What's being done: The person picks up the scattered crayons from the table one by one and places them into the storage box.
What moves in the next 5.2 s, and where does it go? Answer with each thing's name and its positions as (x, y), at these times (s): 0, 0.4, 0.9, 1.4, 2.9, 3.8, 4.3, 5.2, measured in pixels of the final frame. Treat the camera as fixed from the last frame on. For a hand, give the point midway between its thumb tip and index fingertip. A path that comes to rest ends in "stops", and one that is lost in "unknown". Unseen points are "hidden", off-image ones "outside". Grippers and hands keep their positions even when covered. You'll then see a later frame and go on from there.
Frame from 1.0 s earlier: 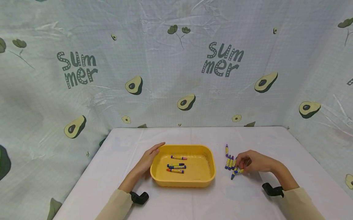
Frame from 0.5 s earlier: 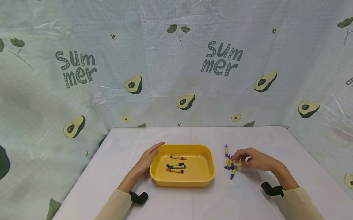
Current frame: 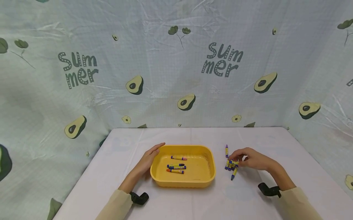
blue crayon with yellow wrapper: (236, 163) (229, 156) (211, 149) (191, 150) (178, 164) (180, 161) stops
right hand: (229, 162) (223, 155) (206, 148) (184, 149) (172, 163) (179, 153) (202, 152) (229, 170)

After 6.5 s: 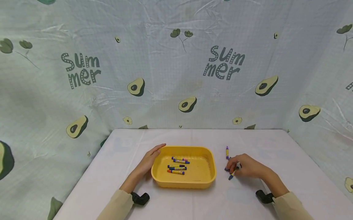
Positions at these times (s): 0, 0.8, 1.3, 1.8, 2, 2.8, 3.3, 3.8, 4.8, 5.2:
dark blue crayon with yellow wrapper: (234, 172) (233, 168) (230, 168) (226, 161) (223, 156) (204, 147) (182, 153) (179, 158) (184, 164) (184, 164)
right hand: (228, 172) (226, 168) (225, 167) (221, 160) (217, 154) (197, 147) (176, 153) (173, 158) (195, 150) (219, 153)

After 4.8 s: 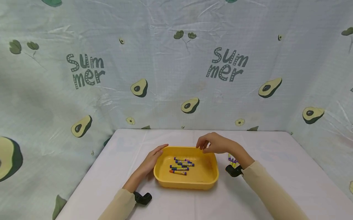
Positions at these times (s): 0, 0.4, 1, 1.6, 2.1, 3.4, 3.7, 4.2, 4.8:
indigo crayon with yellow wrapper: (237, 164) (237, 164) (236, 169) (237, 171) (237, 170) (236, 165) (233, 163) (222, 153) (198, 153)
right hand: (197, 151) (222, 154) (232, 167) (235, 170) (233, 171) (231, 166) (229, 163) (217, 154) (193, 154)

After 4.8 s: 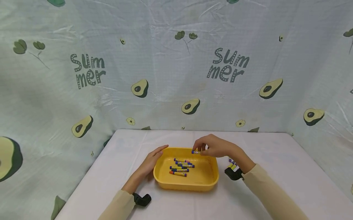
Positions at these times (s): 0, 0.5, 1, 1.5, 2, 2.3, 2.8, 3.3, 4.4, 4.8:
indigo crayon with yellow wrapper: (199, 153) (188, 157) (185, 164) stops
right hand: (194, 154) (182, 158) (178, 165) (184, 158) (213, 150) (224, 158) (228, 164) (232, 170) (231, 171) (230, 166)

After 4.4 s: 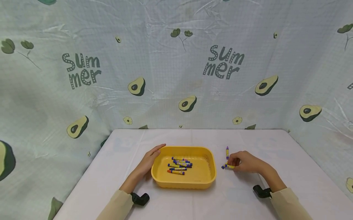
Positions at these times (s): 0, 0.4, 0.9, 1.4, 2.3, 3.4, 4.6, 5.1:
red-violet crayon with yellow wrapper: (232, 167) (231, 162) (218, 148) (188, 151) (183, 166) stops
violet crayon with yellow wrapper: (226, 165) (226, 165) (226, 165) (226, 165) (226, 165) (226, 163) (225, 157) (210, 147)
right hand: (228, 169) (227, 164) (214, 150) (184, 152) (179, 162) (222, 161) (223, 159) (208, 148)

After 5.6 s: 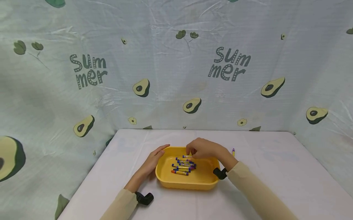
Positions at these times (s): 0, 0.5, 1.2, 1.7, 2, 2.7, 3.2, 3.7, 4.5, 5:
violet crayon with yellow wrapper: (190, 156) (185, 163) stops
light purple crayon with yellow wrapper: (233, 153) (233, 153) (233, 153) (233, 153) (233, 154) (235, 158) (232, 155) (226, 151) (190, 149) (183, 159)
right hand: (187, 157) (181, 164) (198, 150) (225, 148) (228, 154) (230, 159) (228, 156) (222, 151) (189, 151) (182, 159)

